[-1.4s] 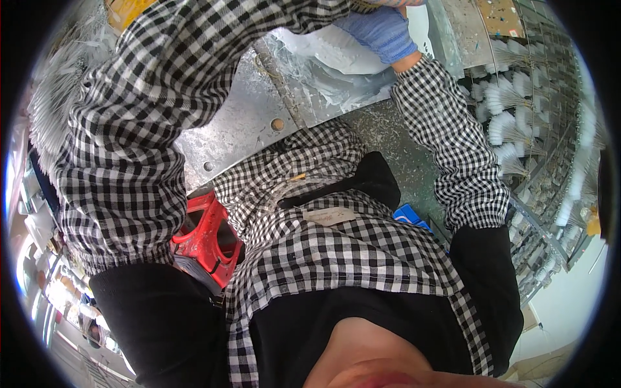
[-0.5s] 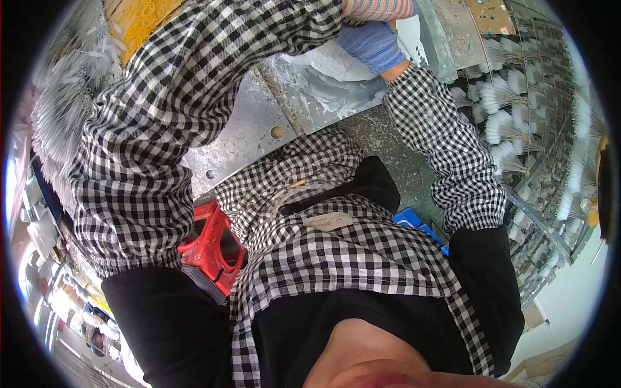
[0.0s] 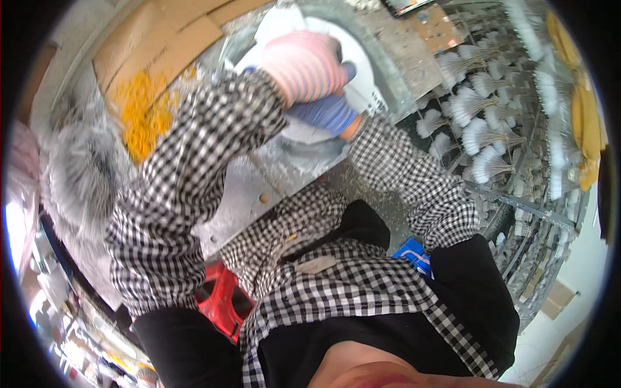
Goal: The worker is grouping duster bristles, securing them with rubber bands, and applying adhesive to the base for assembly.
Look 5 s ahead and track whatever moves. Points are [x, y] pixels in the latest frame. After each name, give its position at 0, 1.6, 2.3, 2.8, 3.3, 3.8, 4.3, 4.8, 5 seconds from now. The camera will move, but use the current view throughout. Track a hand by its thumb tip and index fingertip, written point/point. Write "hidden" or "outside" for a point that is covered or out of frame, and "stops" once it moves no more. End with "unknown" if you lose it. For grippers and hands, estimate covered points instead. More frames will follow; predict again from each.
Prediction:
rubber-banded bundle of grey bristles with white tips: hidden [216, 198] [278, 189] [284, 179] [280, 174] [265, 166] [288, 131] [313, 97] hidden
left hand: [350, 68]/[328, 60] [225, 190]/[224, 167] [290, 207]/[285, 187] [302, 206]/[295, 182] [304, 205]/[290, 174] [288, 199]/[258, 166] [298, 89]/[301, 61] [381, 69]/[354, 44] [364, 77]/[341, 72]
right hand: [278, 103]/[276, 67] [290, 232]/[275, 226] [286, 235]/[283, 165] [288, 228]/[286, 166] [287, 224]/[290, 157] [289, 235]/[284, 179] [300, 111]/[303, 30] [292, 117]/[302, 75] [287, 120]/[292, 78]

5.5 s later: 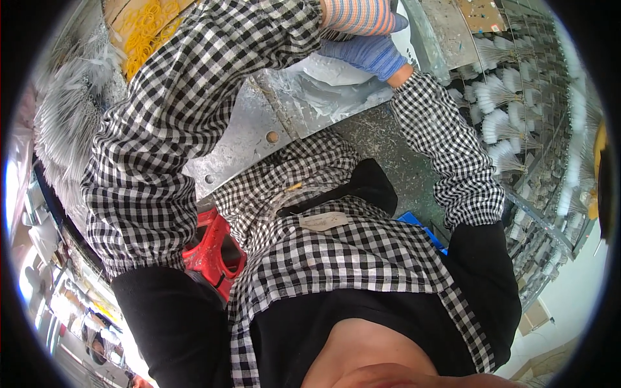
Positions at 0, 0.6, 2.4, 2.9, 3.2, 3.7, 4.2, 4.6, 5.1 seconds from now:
rubber-banded bundle of grey bristles with white tips: hidden hidden [256, 132] [304, 122] [306, 122] [306, 117] [305, 117] [299, 136] [252, 81]
left hand: [403, 23]/[380, 15] [404, 31]/[388, 19] [286, 154]/[280, 124] [310, 148]/[310, 118] [299, 146]/[308, 113] [321, 152]/[316, 121] [323, 153]/[316, 120] [232, 97]/[254, 67] [273, 92]/[282, 51]
right hand: [309, 53]/[327, 18] [315, 50]/[313, 22] [281, 181]/[286, 99] [292, 177]/[301, 104] [295, 177]/[300, 110] [295, 170]/[297, 115] [294, 169]/[296, 114] [313, 119]/[282, 78] [301, 66]/[252, 39]

